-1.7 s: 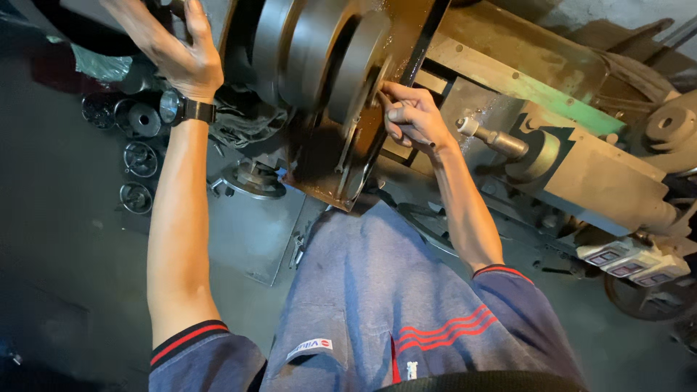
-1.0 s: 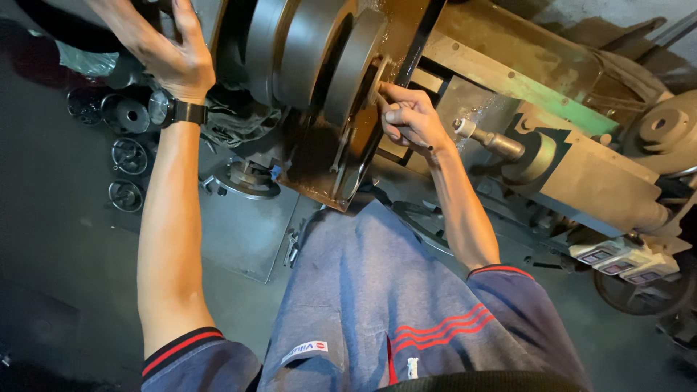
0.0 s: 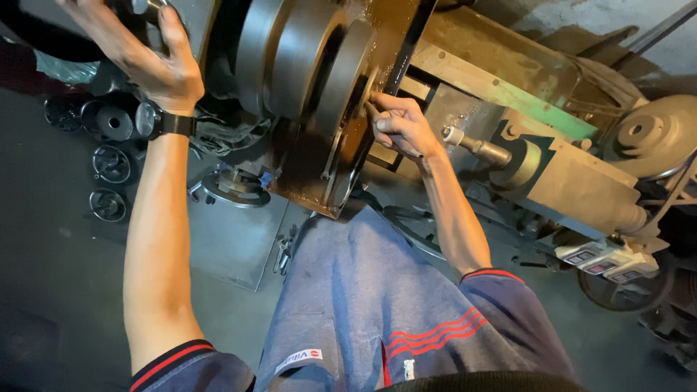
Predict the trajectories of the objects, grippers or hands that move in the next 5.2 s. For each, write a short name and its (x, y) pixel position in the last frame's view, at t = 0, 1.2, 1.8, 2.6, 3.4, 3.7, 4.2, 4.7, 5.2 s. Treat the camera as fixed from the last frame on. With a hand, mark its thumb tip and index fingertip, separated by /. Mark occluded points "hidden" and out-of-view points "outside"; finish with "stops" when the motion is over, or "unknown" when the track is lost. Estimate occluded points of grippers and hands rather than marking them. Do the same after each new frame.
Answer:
left hand: (164, 12)/outside outside/(326, 391) (357, 372)/(333, 355) (173, 36)/outside (169, 13)/outside (170, 11)/outside (166, 6)/outside (169, 6)/outside (171, 8)/outside

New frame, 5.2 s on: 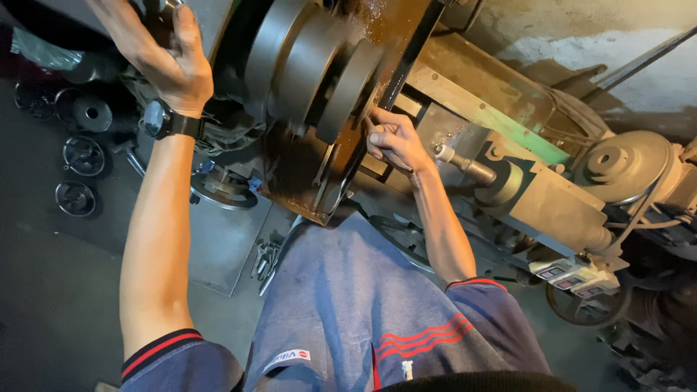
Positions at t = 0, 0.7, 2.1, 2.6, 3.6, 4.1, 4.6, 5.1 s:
olive cloth rag: (225, 131) (225, 131) (225, 131) (225, 131) (162, 271) (304, 311) (401, 200) (395, 175)
strip of sandpaper: (369, 122) (361, 122) (364, 70) hidden hidden hidden hidden hidden
round lathe chuck: (310, 71) (310, 71) (310, 71) (310, 71) (310, 71) (310, 71) (310, 71) (298, 80)
left hand: (180, 11)/outside (158, 12)/outside outside (129, 144)/(87, 132) (136, 269)/(122, 277) (245, 302)/(246, 293) (385, 253)/(391, 233) outside/(337, 1)
right hand: (372, 140)/(355, 109) (364, 142)/(345, 108) (372, 83)/(369, 82) (508, 261)/(508, 279) (239, 227)/(226, 232) (416, 309)/(411, 305) (404, 190)/(411, 172) (401, 162)/(398, 134)

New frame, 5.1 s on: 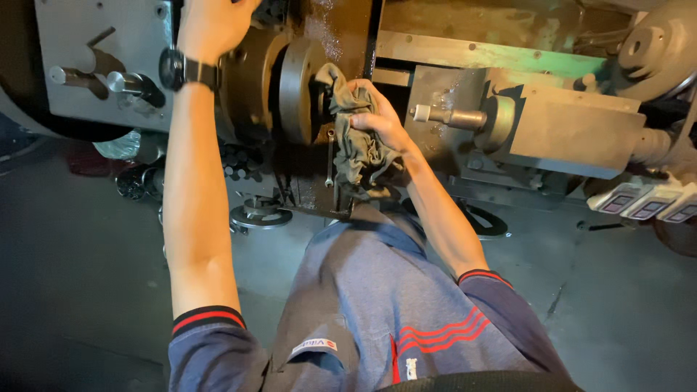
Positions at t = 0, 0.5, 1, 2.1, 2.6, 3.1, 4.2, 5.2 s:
olive cloth rag: (359, 136) (367, 138) (376, 160) (366, 162) (383, 133) (368, 160) (364, 142) (374, 175)
round lathe chuck: (259, 85) (266, 83) (262, 83) (260, 92) (261, 89) (259, 90) (274, 88) (261, 88)
left hand: outside (227, 32)/(206, 20) (231, 27)/(216, 24) (241, 18)/(227, 17) (242, 14)/(231, 8) (221, 26)/(216, 39) (236, 24)/(227, 30) (295, 203)/(278, 190)
right hand: (353, 120)/(346, 95) (361, 108)/(379, 84) (345, 129)/(318, 94) (365, 125)/(334, 102) (350, 131)/(331, 95) (364, 137)/(348, 108) (341, 125)/(329, 90) (375, 148)/(368, 126)

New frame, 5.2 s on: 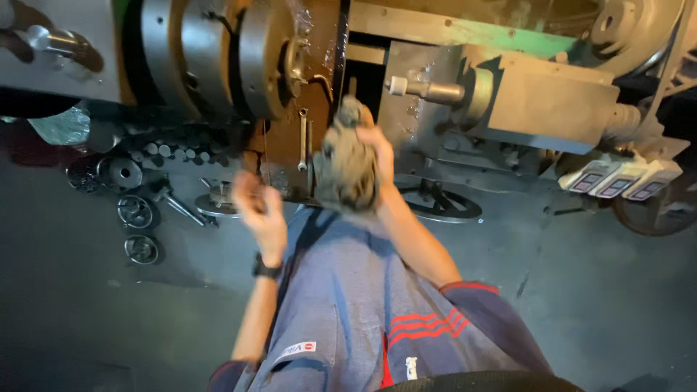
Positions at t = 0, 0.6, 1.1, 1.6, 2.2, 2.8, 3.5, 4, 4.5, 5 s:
olive cloth rag: (348, 161) (110, 174) (170, 149) stops
small steel gear shaft: (57, 41) (65, 47) (71, 51) (307, 161) (314, 72) (310, 66) (309, 62) (309, 67) stops
round lathe chuck: (218, 57) (218, 57) (218, 57) (218, 57) (231, 33) (233, 27) (233, 23) (227, 35) stops
left hand: (265, 189)/(245, 176) (129, 192)/(74, 178) (125, 155)/(67, 141) (295, 177)/(283, 153) outside outside outside (187, 33)/outside stops
right hand: (349, 131)/(341, 108) (172, 191)/(155, 161) (61, 82)/(41, 70) (308, 171)/(308, 148) (316, 80)/(321, 62) (311, 68)/(315, 51) (306, 65)/(312, 47) outside outside outside/(293, 2)

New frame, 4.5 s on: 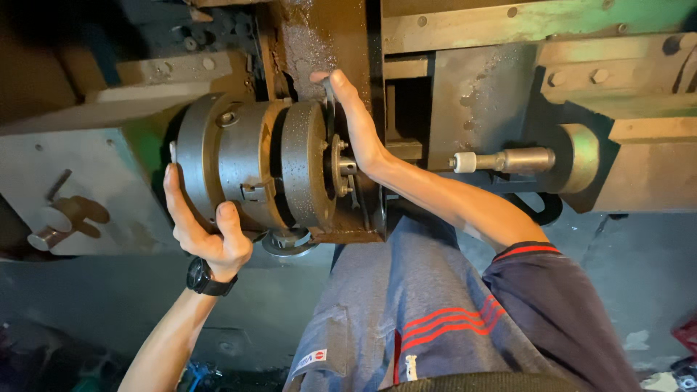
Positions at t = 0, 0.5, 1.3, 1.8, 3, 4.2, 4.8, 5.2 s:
small steel gear shaft: (346, 166) (346, 166) hidden hidden hidden hidden (288, 252) (216, 232)
round lathe chuck: (256, 163) (255, 163) (266, 164) (287, 175) (265, 145) stops
thin metal rod: hidden hidden (362, 218) (370, 193) (327, 226) (335, 248) (379, 202) (378, 205)
left hand: (221, 206)/(168, 174) (221, 204)/(168, 175) (221, 202)/(169, 203) (216, 223)/(216, 225) (363, 134)/(367, 116) unknown
right hand: (340, 80)/(308, 85) (344, 85)/(311, 90) (399, 211)/(403, 199) (367, 236)/(379, 228) (329, 256)/(319, 245) (350, 288)/(332, 288) (371, 237)/(379, 221) (257, 244)/(241, 223)

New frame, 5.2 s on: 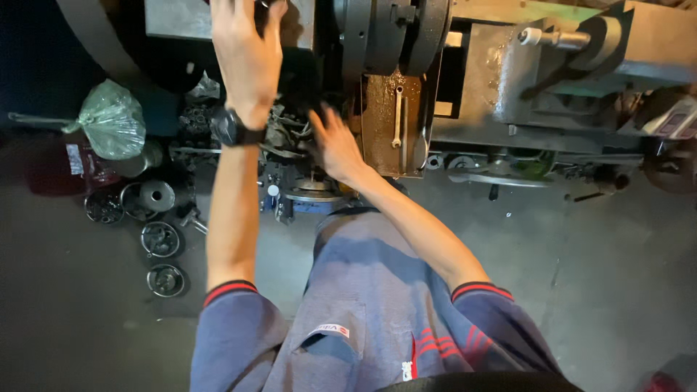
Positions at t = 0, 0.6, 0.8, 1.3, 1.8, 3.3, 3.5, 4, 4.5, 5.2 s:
olive cloth rag: (285, 128) (270, 120) (275, 119) (289, 131) stops
strip of sandpaper: hidden hidden hidden hidden hidden (624, 168) (572, 182) (490, 188) (491, 99) (465, 39)
small steel gear shaft: (376, 4) outside stops
right hand: (313, 144)/(310, 109) (282, 114)/(288, 122) (290, 131)/(289, 132) (522, 157)/(526, 155) (656, 136)/outside (674, 174)/(663, 172) (625, 186)/(619, 185) (502, 190)/(503, 178) (487, 86)/(484, 85) (461, 38)/(452, 32)

